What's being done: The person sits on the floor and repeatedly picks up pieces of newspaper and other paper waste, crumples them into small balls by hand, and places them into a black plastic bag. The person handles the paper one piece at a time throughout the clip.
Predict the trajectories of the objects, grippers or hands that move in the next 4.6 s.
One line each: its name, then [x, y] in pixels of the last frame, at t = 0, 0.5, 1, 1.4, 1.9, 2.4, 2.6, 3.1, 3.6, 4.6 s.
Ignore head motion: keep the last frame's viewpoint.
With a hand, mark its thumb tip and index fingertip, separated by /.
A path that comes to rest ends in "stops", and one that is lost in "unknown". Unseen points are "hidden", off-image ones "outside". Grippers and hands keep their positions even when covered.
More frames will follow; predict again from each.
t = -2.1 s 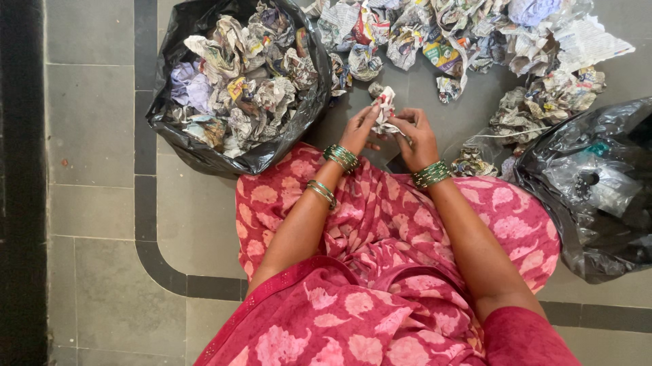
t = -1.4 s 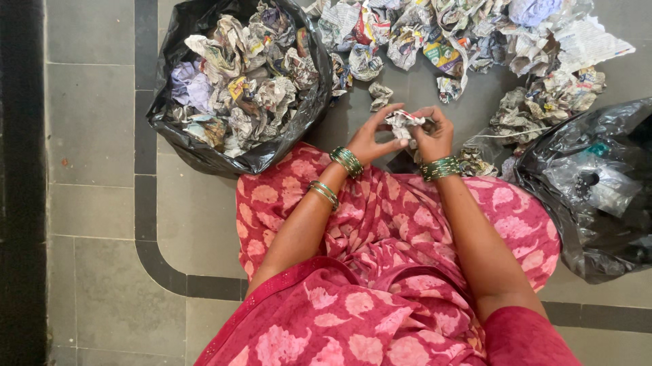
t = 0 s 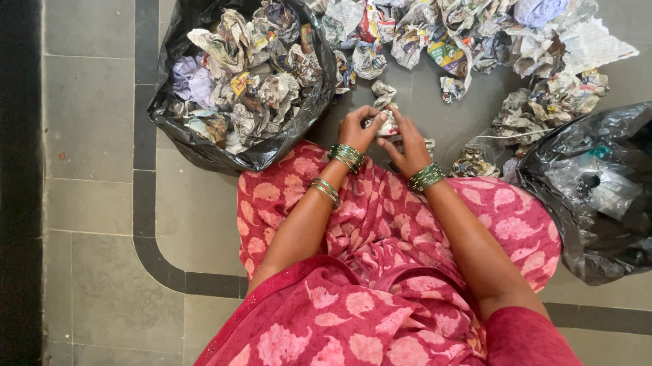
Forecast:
white paper with red lettering: [385, 123] [392, 123] [399, 122] [390, 120] [394, 124] [406, 121] [394, 122] [394, 122] [395, 123] [353, 121]
left hand: [385, 116]/[379, 116] [396, 125]/[392, 116] [392, 121]/[395, 117] [387, 113]/[383, 100] [398, 123]/[397, 123] [399, 124]/[393, 124] [400, 127]/[394, 133] [394, 122]/[398, 121] [398, 127]/[391, 117] [323, 95]/[337, 89]
right hand: [384, 137]/[391, 107] [401, 123]/[398, 125] [407, 119]/[399, 123] [390, 134]/[392, 127] [393, 133]/[407, 123] [404, 126]/[403, 115] [401, 130]/[399, 112] [398, 127]/[396, 107] [402, 126]/[403, 121] [383, 139]/[379, 124]

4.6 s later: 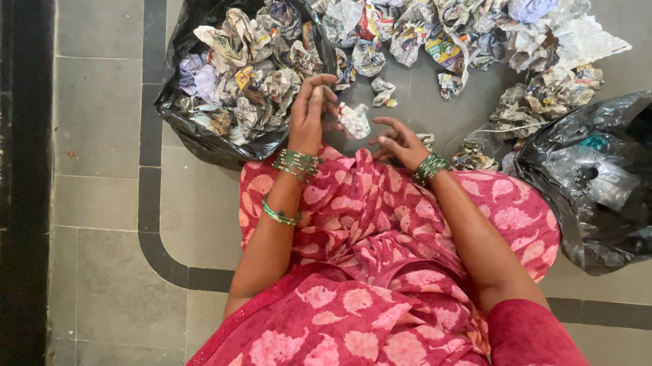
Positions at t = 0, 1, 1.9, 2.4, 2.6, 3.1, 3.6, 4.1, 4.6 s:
white paper with red lettering: [354, 120] [373, 122] [277, 74] [283, 95] stops
clear plastic wrapper: [482, 140] [482, 140] [482, 140] [482, 140] [481, 141] [465, 133] [411, 139] [409, 127] [408, 128]
left hand: [323, 95]/[337, 89] [367, 109]/[366, 103] [279, 96]/[262, 56] [292, 108]/[246, 48] [299, 117]/[253, 46] [372, 110]/[370, 78] [403, 132]/[398, 121] [398, 123]/[393, 111] [389, 121]/[386, 116]
right hand: [383, 139]/[379, 124] [379, 141]/[381, 113] [483, 117]/[487, 99] [483, 145]/[490, 132] [481, 139]/[488, 131] [469, 127]/[468, 119] [426, 128]/[416, 120] [412, 126]/[414, 120] [411, 130]/[412, 110]

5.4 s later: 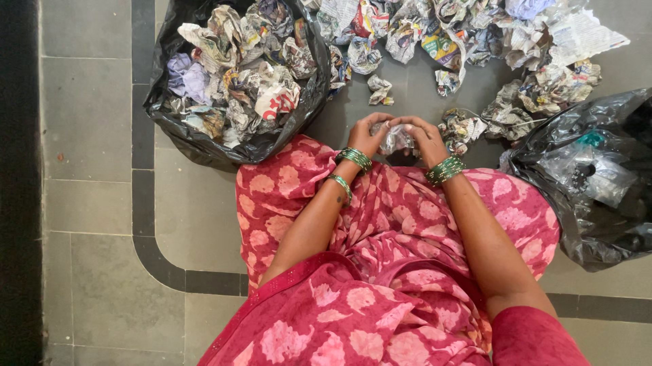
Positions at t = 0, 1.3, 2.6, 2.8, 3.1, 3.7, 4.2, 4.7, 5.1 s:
clear plastic wrapper: [397, 139] [392, 131] [397, 127] [396, 130] [396, 129] [394, 130] [400, 124] [414, 124] [592, 127]
left hand: [390, 124]/[393, 119] [381, 128]/[392, 119] [394, 131]/[400, 114] [398, 130]/[400, 124] [399, 128]/[401, 118] [403, 132]/[398, 115] [394, 125]/[396, 126] [402, 127]/[401, 139] [510, 167]/[519, 154]
right hand: [407, 127]/[396, 127] [397, 138]/[399, 118] [400, 134]/[404, 124] [403, 133]/[405, 127] [401, 133]/[400, 124] [405, 126]/[403, 125] [401, 126]/[401, 121] [417, 124]/[420, 129] [583, 142]/[593, 133]

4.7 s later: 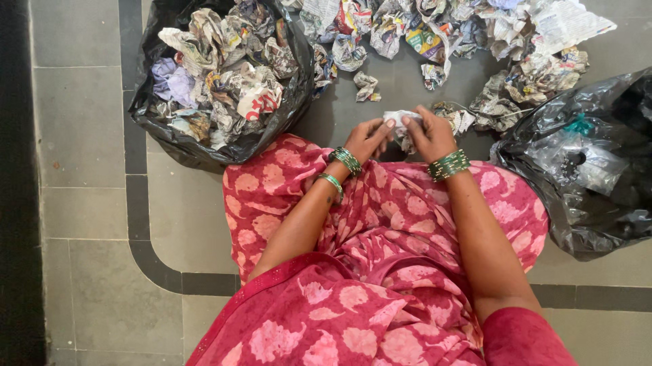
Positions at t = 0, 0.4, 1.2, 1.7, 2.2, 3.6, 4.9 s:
clear plastic wrapper: [401, 120] [576, 116] [593, 164] hidden hidden hidden hidden
small white newspaper scrap: [406, 144] [406, 144] [406, 144] [408, 134] [361, 123] [383, 113] [386, 118]
left hand: [391, 123]/[391, 135] [501, 160]/[509, 146] [528, 181]/[542, 155] [410, 146]/[411, 136] [355, 127]/[357, 122] [366, 113]/[365, 114] [372, 108]/[368, 103]
right hand: [406, 119]/[408, 125] [571, 131]/[581, 122] [584, 170]/[600, 153] [469, 124]/[470, 105] [370, 137]/[373, 118] [408, 108]/[403, 123] [404, 106]/[395, 110]

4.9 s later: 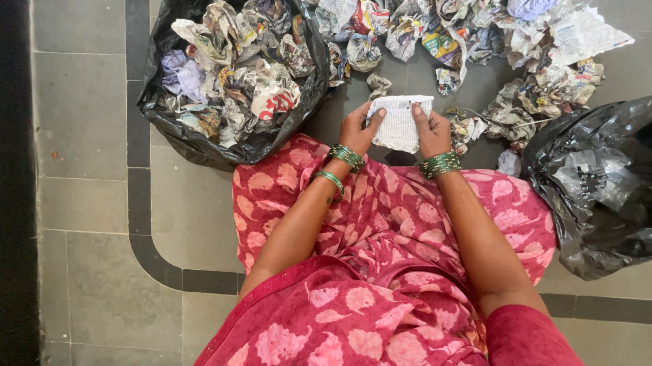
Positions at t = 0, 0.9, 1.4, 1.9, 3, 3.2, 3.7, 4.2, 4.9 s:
small white newspaper scrap: [398, 121] [395, 116] [394, 106] [398, 108] [400, 127] [386, 130] [401, 128] [389, 128] [384, 122]
left hand: [384, 110]/[379, 105] [386, 127]/[392, 110] [388, 126]/[387, 98] [394, 136]/[389, 93] [389, 118]/[393, 112] [385, 123]/[389, 111] [389, 115]/[399, 115] [388, 125]/[383, 116] [383, 121]/[383, 116]
right hand: [416, 110]/[406, 114] [403, 126]/[418, 92] [413, 116]/[429, 92] [409, 120]/[428, 90] [408, 129]/[410, 121] [398, 130]/[396, 122] [407, 122]/[407, 116] [393, 128]/[394, 119] [390, 134]/[394, 119]

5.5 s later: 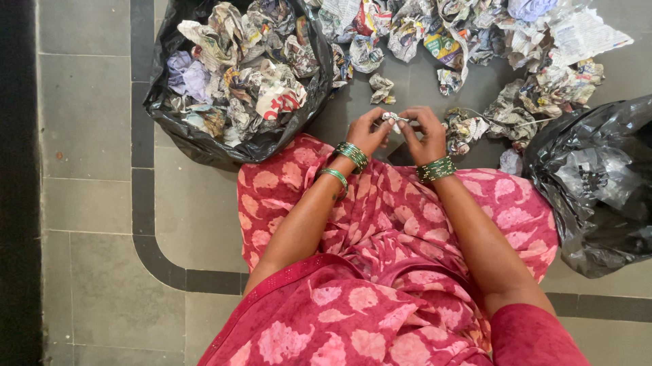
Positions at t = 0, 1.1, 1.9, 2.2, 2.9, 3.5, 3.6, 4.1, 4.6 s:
small white newspaper scrap: [392, 121] [386, 97] hidden hidden hidden hidden hidden hidden hidden
large colourful newspaper piece: [465, 131] [465, 131] [465, 131] [465, 131] [427, 135] [402, 117] [403, 116] [419, 114] [423, 114]
left hand: [392, 121]/[391, 121] [385, 106]/[387, 87] [270, 65]/[247, 34] [326, 66]/[315, 33] [410, 134]/[405, 118] [389, 118]/[385, 106] [393, 120]/[390, 104] [384, 113]/[386, 108] [377, 106]/[374, 97]
right hand: [401, 123]/[402, 115] [391, 106]/[392, 99] [353, 120]/[340, 107] [415, 131]/[412, 115] [435, 131]/[441, 124] [431, 111]/[429, 104] [414, 127]/[423, 100] [442, 110]/[438, 103] [465, 98]/[456, 99]

